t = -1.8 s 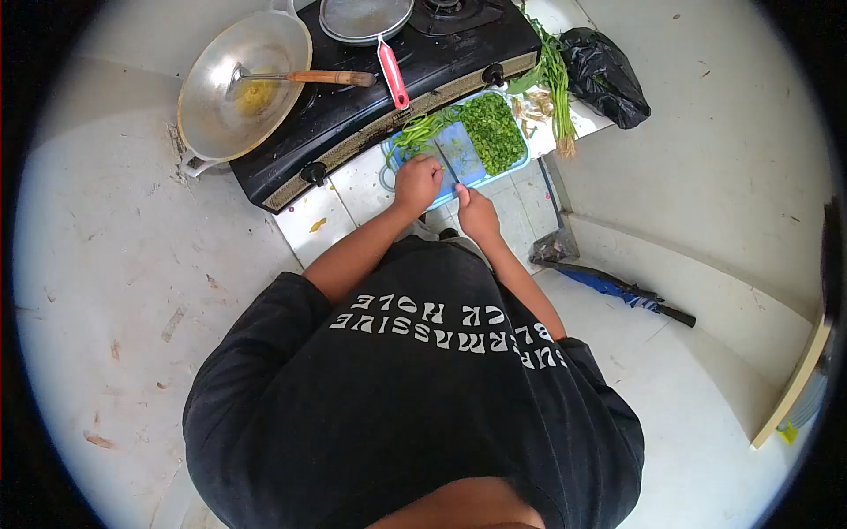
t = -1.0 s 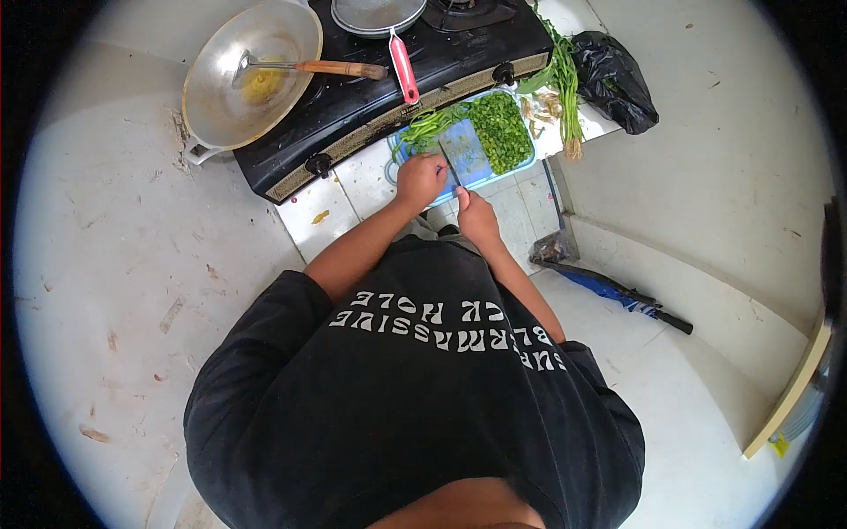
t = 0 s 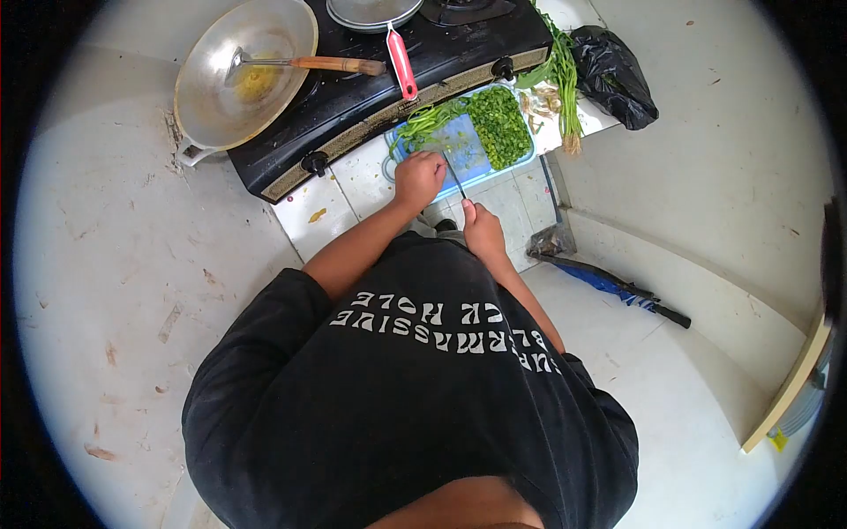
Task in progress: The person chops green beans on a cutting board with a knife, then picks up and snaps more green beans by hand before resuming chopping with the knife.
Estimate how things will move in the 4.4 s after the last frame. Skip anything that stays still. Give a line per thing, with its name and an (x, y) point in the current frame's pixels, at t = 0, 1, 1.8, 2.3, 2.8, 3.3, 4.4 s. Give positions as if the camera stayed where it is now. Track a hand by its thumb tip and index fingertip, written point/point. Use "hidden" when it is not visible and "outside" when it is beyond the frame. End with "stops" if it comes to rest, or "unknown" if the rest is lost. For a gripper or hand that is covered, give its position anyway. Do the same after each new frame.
kitchen knife: (457, 181) (456, 172) (459, 179) (457, 179) (463, 188) (466, 174) (494, 153)
right hand: (465, 202)/(469, 215) (463, 189)/(468, 205) (469, 198)/(473, 215) (467, 198)/(472, 214) (472, 204)/(477, 219) (475, 194)/(478, 212) (504, 170)/(502, 182)

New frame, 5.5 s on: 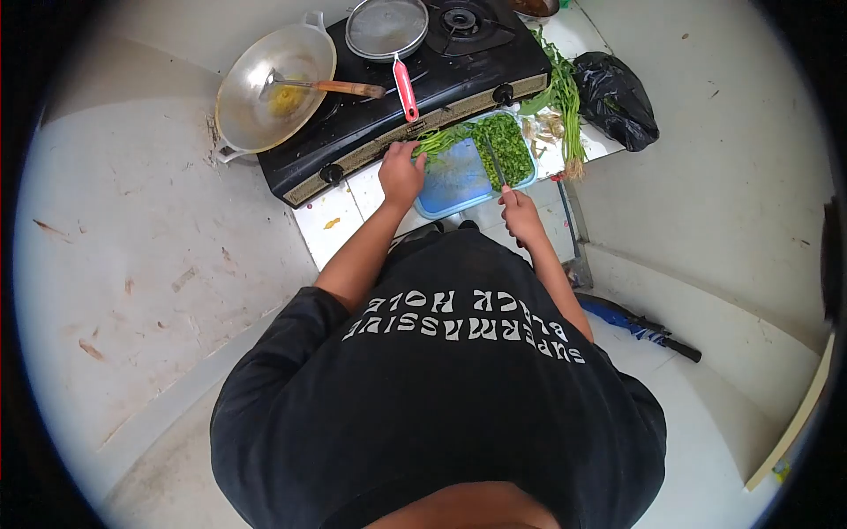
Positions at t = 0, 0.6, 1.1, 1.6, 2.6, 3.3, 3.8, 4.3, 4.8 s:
kitchen knife: (499, 168) (499, 187) (481, 186) (479, 191) (477, 187) (476, 185) (477, 193) (473, 186) (470, 184)
small bunch of green beans: (423, 149) (444, 159) (462, 169) stops
left hand: (424, 154)/(417, 145) (441, 165)/(440, 156) (465, 178)/(463, 175) stops
right hand: (505, 188)/(501, 202) (502, 211)/(493, 229) (486, 207)/(485, 221) (487, 207)/(488, 222) (483, 205)/(485, 222) (481, 200)/(485, 216) (482, 210)/(487, 226) (478, 204)/(482, 221) (475, 198)/(480, 217)

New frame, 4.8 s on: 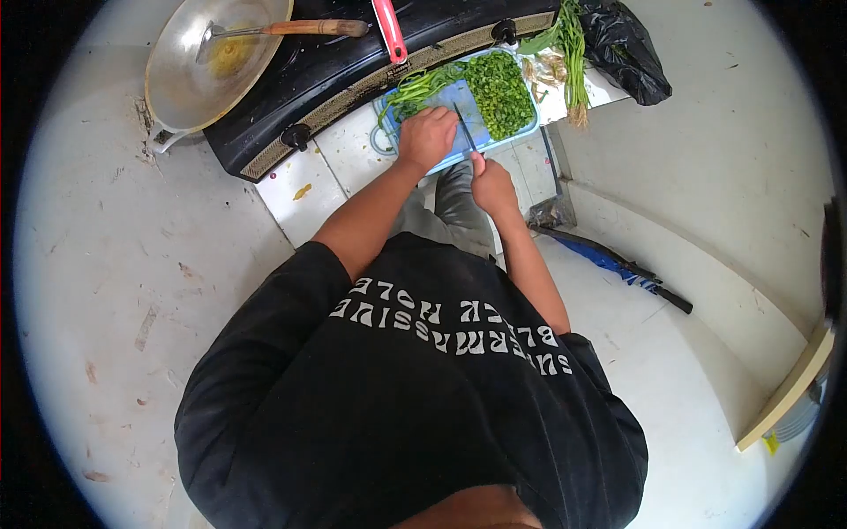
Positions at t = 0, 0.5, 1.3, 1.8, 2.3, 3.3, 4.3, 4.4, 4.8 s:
kitchen knife: (467, 134) (473, 135) (469, 136) (468, 132) (466, 133) (472, 131) (463, 145) (467, 154) (461, 140)
right hand: (475, 151)/(478, 171) (481, 155)/(482, 175) (475, 157)/(479, 175) (476, 154)/(476, 170) (475, 153)/(479, 172) (481, 152)/(484, 170) (474, 168)/(477, 183) (479, 176)/(484, 194) (472, 161)/(476, 179)

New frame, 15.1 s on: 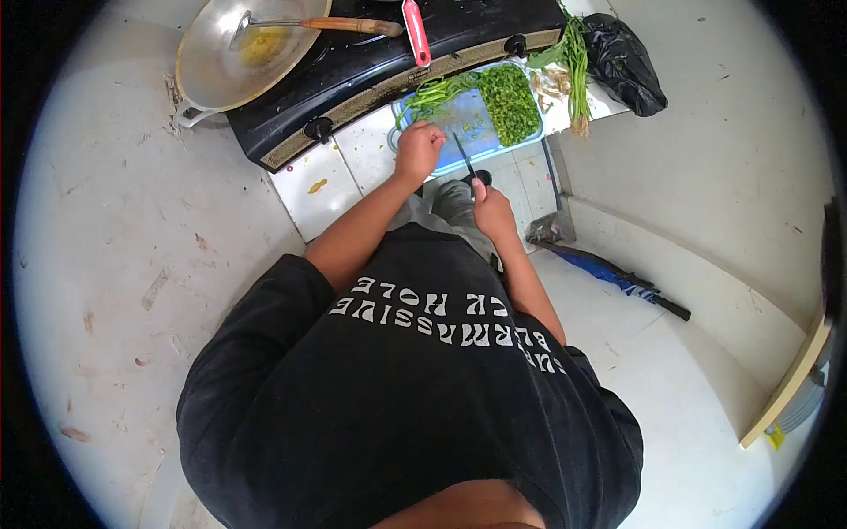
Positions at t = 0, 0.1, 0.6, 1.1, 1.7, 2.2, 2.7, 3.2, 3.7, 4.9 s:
kitchen knife: (467, 160) (470, 162) (475, 147) (501, 142) (527, 166) (542, 164) (553, 164) (527, 151) (531, 150) (490, 137)
small bunch of green beans: hidden hidden hidden hidden hidden hidden hidden hidden (434, 95) (469, 122)
left hand: (444, 140)/(439, 139) (442, 144)/(439, 140) (437, 155)/(433, 145) (438, 160)/(436, 147) (442, 167)/(440, 152) (445, 177)/(440, 159) (446, 179)/(441, 159) (433, 138)/(428, 127) (422, 107)/(421, 98) (469, 134)/(470, 129)
right hand: (478, 179)/(479, 196) (477, 180)/(479, 197) (482, 169)/(486, 185) (510, 162)/(512, 180) (539, 179)/(556, 182) (554, 178)/(569, 176) (564, 176)/(579, 173) (540, 165)/(548, 169) (543, 163)/(548, 175) (499, 157)/(496, 177)

